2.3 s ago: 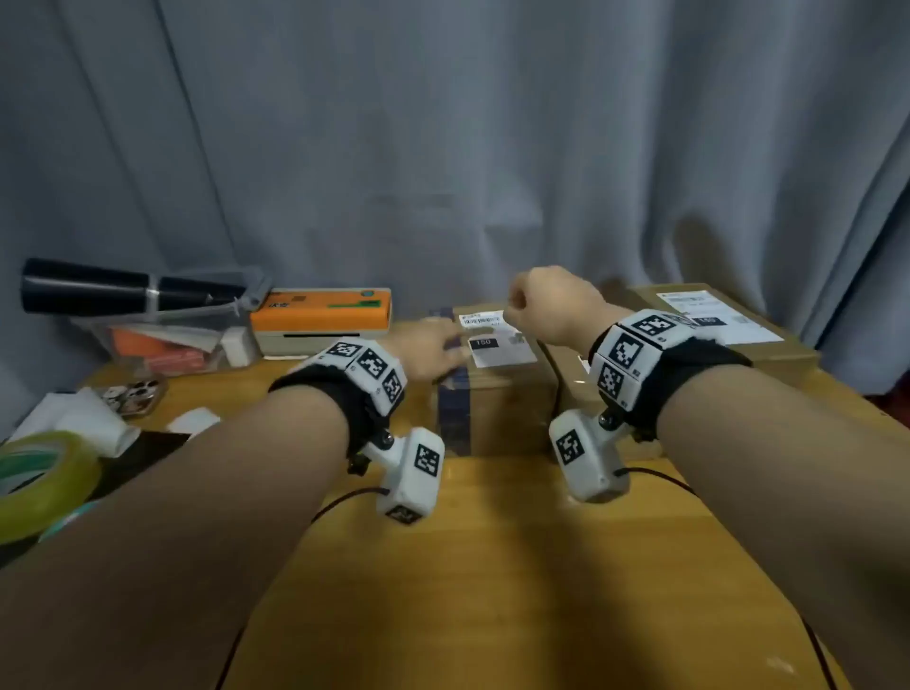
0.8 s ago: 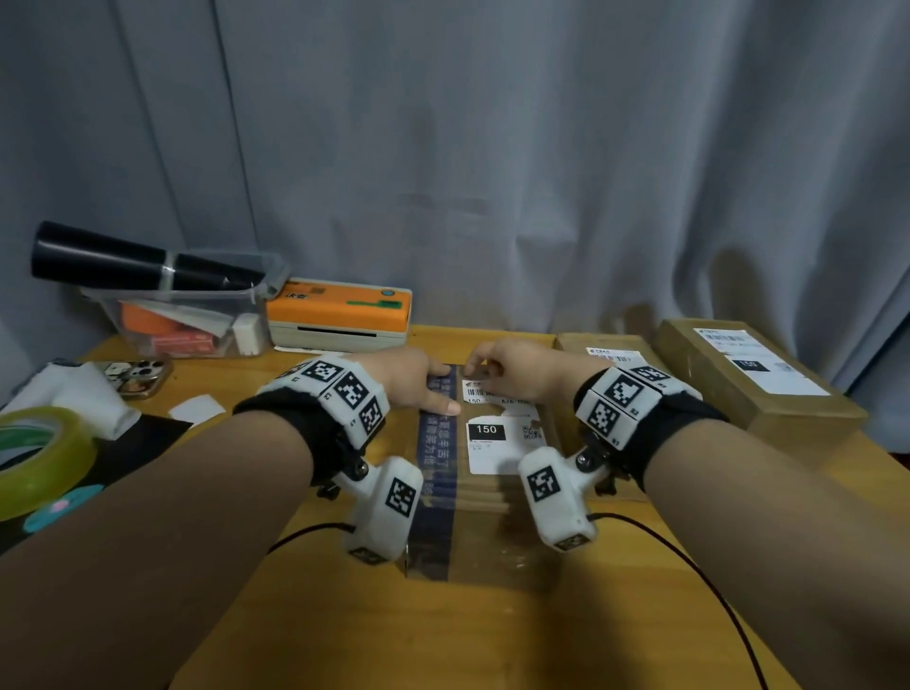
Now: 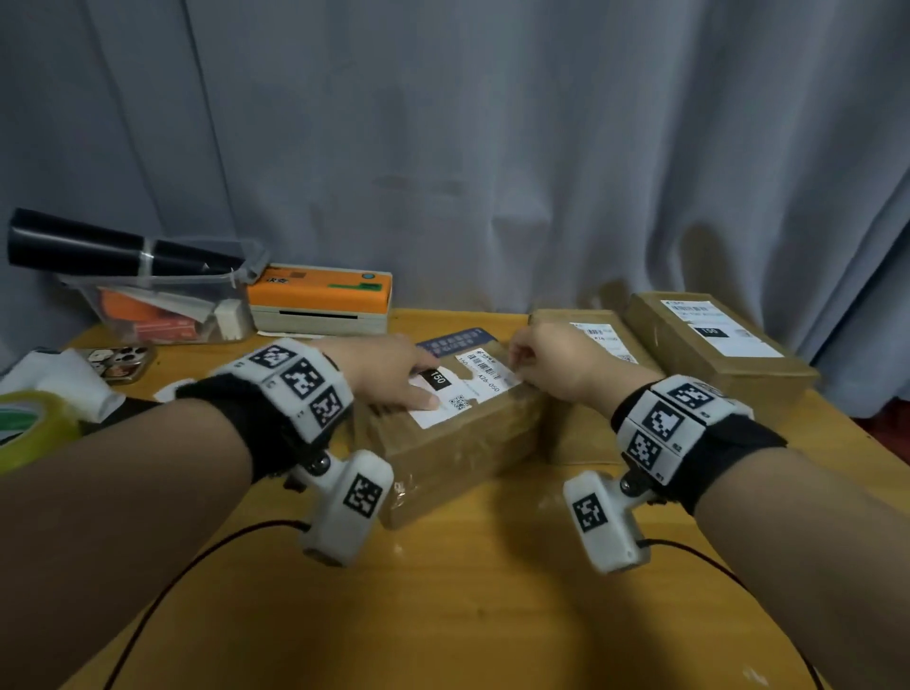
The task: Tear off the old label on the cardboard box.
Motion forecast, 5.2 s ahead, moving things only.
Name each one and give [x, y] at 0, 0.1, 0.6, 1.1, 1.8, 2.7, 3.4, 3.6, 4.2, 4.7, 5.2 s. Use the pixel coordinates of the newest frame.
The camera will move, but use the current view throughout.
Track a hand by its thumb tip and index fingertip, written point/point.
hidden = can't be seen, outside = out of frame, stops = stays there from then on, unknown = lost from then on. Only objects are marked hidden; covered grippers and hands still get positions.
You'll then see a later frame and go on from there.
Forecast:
old white shipping label: [459, 387] [459, 387] [403, 413] [403, 411] [397, 419] [404, 407] [408, 407] [410, 407] [413, 408] [412, 427] [419, 425]
left hand: [441, 402]/[441, 369] [426, 414]/[433, 380] [402, 416]/[419, 386] [410, 419]/[416, 388] [408, 420]/[414, 381] [400, 412]/[374, 372] [400, 408]/[373, 366] [398, 409]/[375, 366] [399, 410]/[372, 371] [403, 410]/[377, 376] [419, 421]/[395, 365]
right hand: [513, 370]/[510, 371] [467, 395]/[467, 392] [424, 407]/[427, 408] [436, 410]/[445, 408] [434, 405]/[449, 415] [403, 386]/[390, 386] [399, 382]/[389, 386] [391, 376]/[381, 379] [426, 374]/[423, 385] [393, 388]/[447, 400] [397, 391]/[432, 383]

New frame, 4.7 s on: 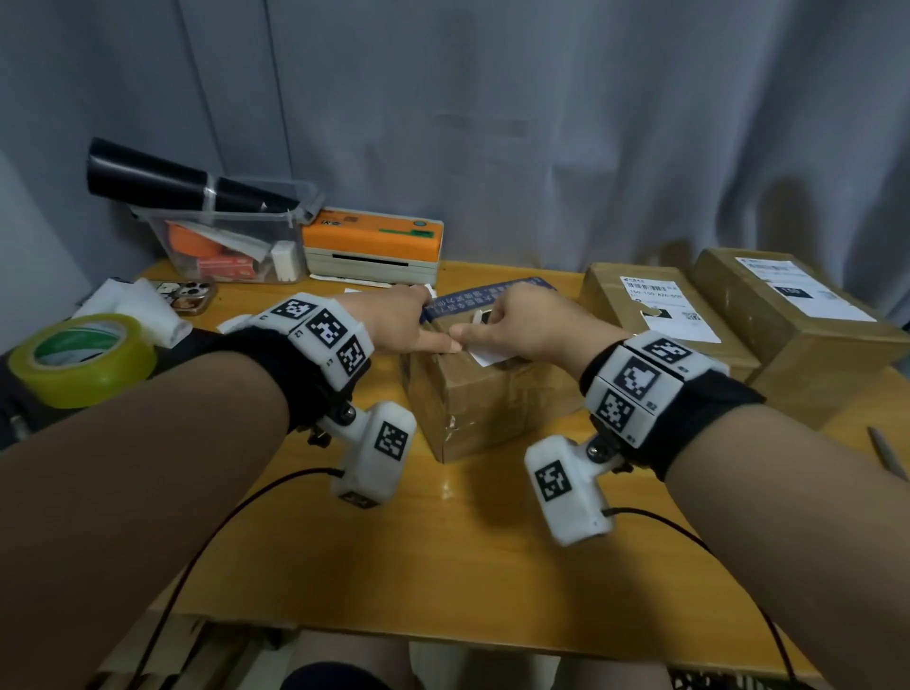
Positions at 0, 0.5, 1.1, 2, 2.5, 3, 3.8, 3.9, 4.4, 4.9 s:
old white shipping label: [488, 353] [490, 354] [521, 325] [534, 320] [555, 306] [560, 304] [573, 300] [573, 298] [602, 231] [597, 260]
left hand: [461, 350]/[434, 317] [479, 360]/[453, 307] [484, 346]/[466, 292] [509, 338]/[485, 294] [516, 330]/[479, 305] [519, 324]/[468, 317] [524, 333]/[475, 310] [524, 334]/[475, 309] [522, 334]/[475, 315] [499, 324]/[484, 293]
right hand: [453, 327]/[508, 342] [455, 331]/[492, 325] [487, 318]/[509, 324] [477, 298]/[518, 317] [521, 296]/[542, 303] [534, 288]/[551, 290] [556, 278]/[575, 283] [560, 278]/[583, 282] [587, 223]/[602, 233] [587, 271]/[591, 267]

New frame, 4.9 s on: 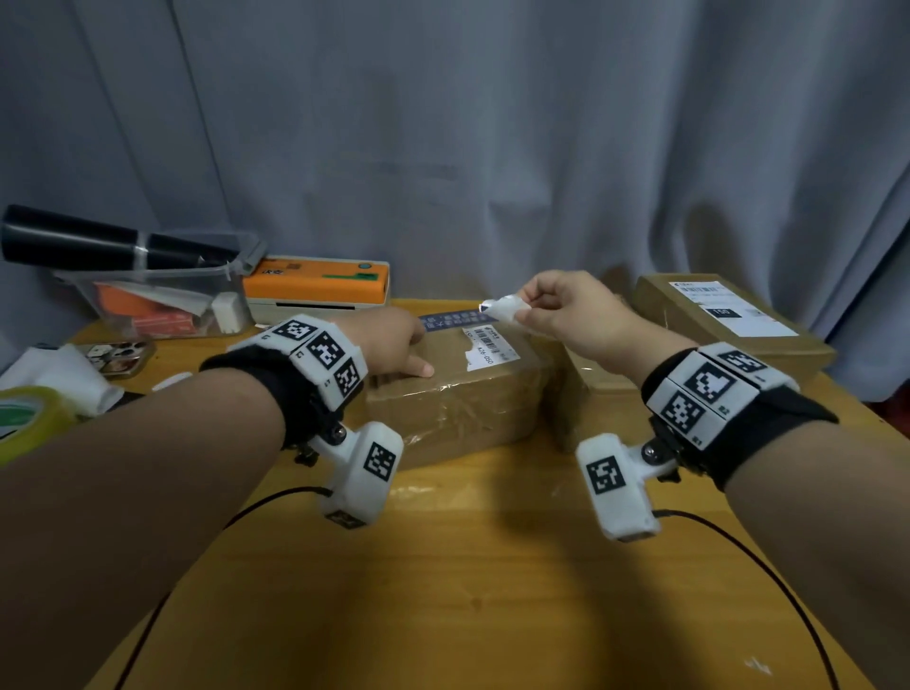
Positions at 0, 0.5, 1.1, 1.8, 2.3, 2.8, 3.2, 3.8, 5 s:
cardboard box with blue tape: [455, 388] [455, 388] [455, 388] [441, 406] [465, 399] stops
old white shipping label: [506, 310] [438, 339] [336, 505] [337, 498] stops
torn barcode label piece: [488, 347] [488, 347] [488, 347] [488, 347] [488, 347] [488, 362] [487, 363] [486, 369] [506, 362]
left hand: [434, 369]/[421, 337] [437, 326]/[435, 329] [330, 464]/[330, 476] [382, 346]/[384, 349] [480, 374]/[456, 330] [475, 367]/[457, 330] [473, 367]/[458, 330] [474, 368]/[458, 328] [497, 383]/[473, 335]
right hand: [514, 312]/[515, 309] [449, 349]/[448, 343] [412, 370]/[421, 379] [494, 348]/[490, 335] [515, 347]/[499, 337] [488, 340]/[482, 341] [489, 335]/[490, 341] [504, 339]/[505, 346] [508, 336]/[521, 343]

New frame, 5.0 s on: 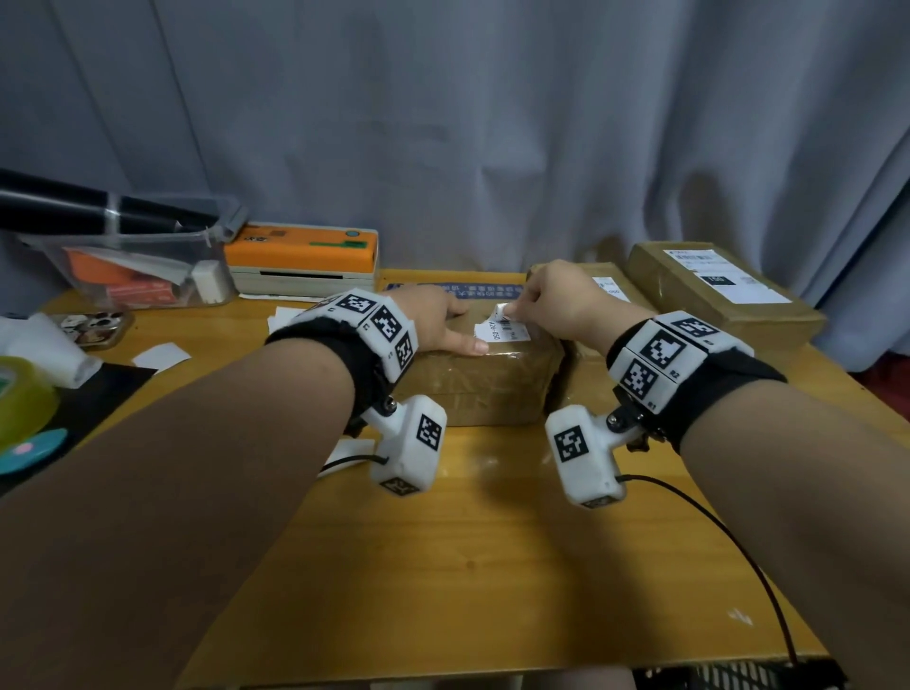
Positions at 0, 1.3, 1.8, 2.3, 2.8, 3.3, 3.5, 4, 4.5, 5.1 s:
cardboard box with blue tape: [472, 363] [472, 363] [472, 363] [472, 363] [472, 363] [472, 363] [472, 363] [472, 363] [455, 334] [473, 328]
torn barcode label piece: [502, 326] [502, 327] [499, 331] [495, 325] [472, 305] [376, 437] [346, 449] stops
left hand: [491, 350]/[466, 302] [476, 354]/[455, 315] [476, 351]/[456, 311] [474, 352]/[457, 310] [453, 270]/[451, 296] [384, 421]/[379, 422] [342, 434]/[336, 439] [340, 425]/[323, 438] [350, 327]/[339, 315] [353, 330]/[339, 337]
right hand: [503, 302]/[516, 310] [524, 318]/[525, 316] [508, 315]/[529, 310] [501, 297]/[522, 294] [483, 291]/[501, 314] [374, 409]/[401, 443] [375, 406]/[397, 444] [421, 354]/[432, 319] [362, 356]/[414, 286] [407, 323]/[433, 289]

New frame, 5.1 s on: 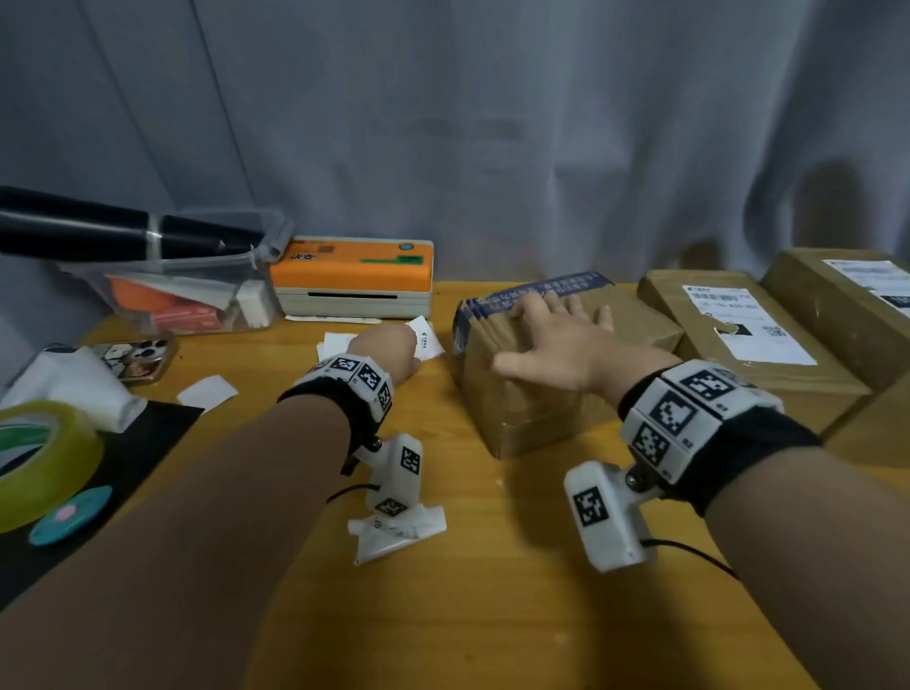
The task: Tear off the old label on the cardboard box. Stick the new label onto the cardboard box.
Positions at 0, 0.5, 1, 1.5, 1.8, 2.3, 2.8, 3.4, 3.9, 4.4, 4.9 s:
cardboard box with blue tape: [557, 363] [568, 386] [552, 386] stops
new printed shipping label: [418, 340] [413, 356] [400, 359] [372, 321] [504, 289] [635, 306] [588, 241] [543, 311] [541, 309] [554, 273] [557, 288]
left hand: [412, 359]/[397, 367] [405, 365]/[397, 348] [397, 381]/[386, 337] [377, 283]/[379, 290] [480, 231]/[470, 256] [588, 268]/[583, 282] [577, 253]/[584, 266] [553, 237]/[574, 252] [568, 240]/[568, 249] [556, 253]/[554, 268] [534, 271]/[538, 289]
right hand: [486, 363]/[510, 317] [515, 348]/[534, 341] [447, 313]/[457, 314] [468, 298]/[474, 302] [517, 228]/[509, 234] [614, 238]/[619, 257] [610, 236]/[631, 193] [574, 237]/[558, 235] [572, 241]/[564, 245] [595, 242]/[579, 252] [610, 245]/[600, 260]

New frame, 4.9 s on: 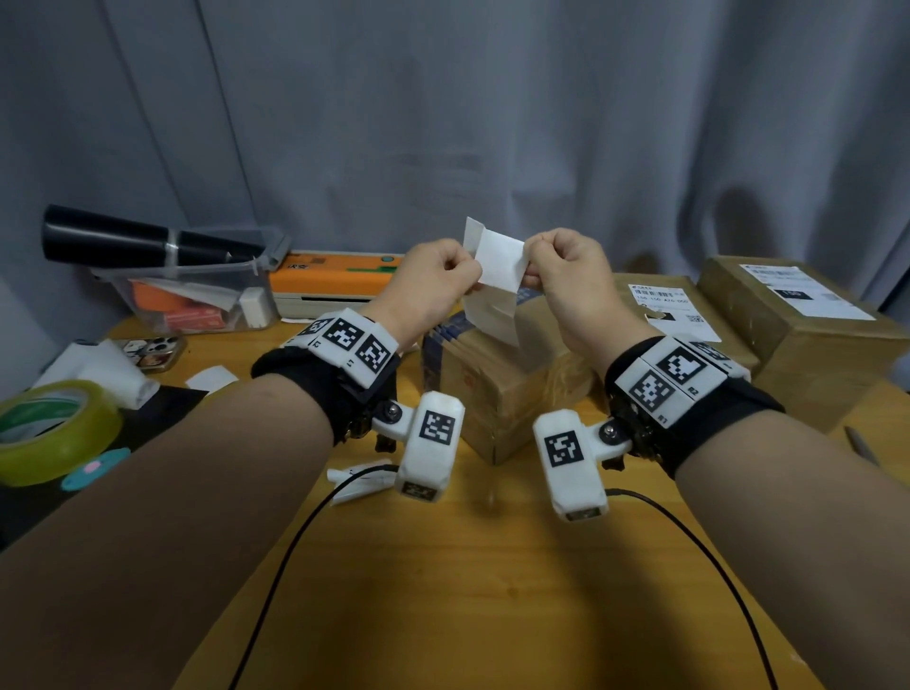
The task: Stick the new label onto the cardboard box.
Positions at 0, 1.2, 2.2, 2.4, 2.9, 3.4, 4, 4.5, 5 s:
new printed shipping label: [493, 280] [498, 289] [496, 291] [501, 296] [502, 265] [491, 253] [499, 253] [501, 251] [497, 266]
left hand: [472, 266]/[476, 279] [500, 240]/[498, 253] [487, 233]/[488, 252] [505, 239]/[497, 253] [470, 254]/[469, 266] [441, 249]/[454, 246] [485, 250]/[487, 244] [496, 257]/[454, 225] [465, 261]/[428, 235]
right hand: [530, 246]/[520, 256] [499, 242]/[498, 251] [494, 211]/[487, 255] [499, 225]/[496, 248] [527, 216]/[527, 247] [541, 224]/[525, 244] [568, 207]/[518, 248] [519, 251]/[529, 258] [525, 264]/[541, 269]

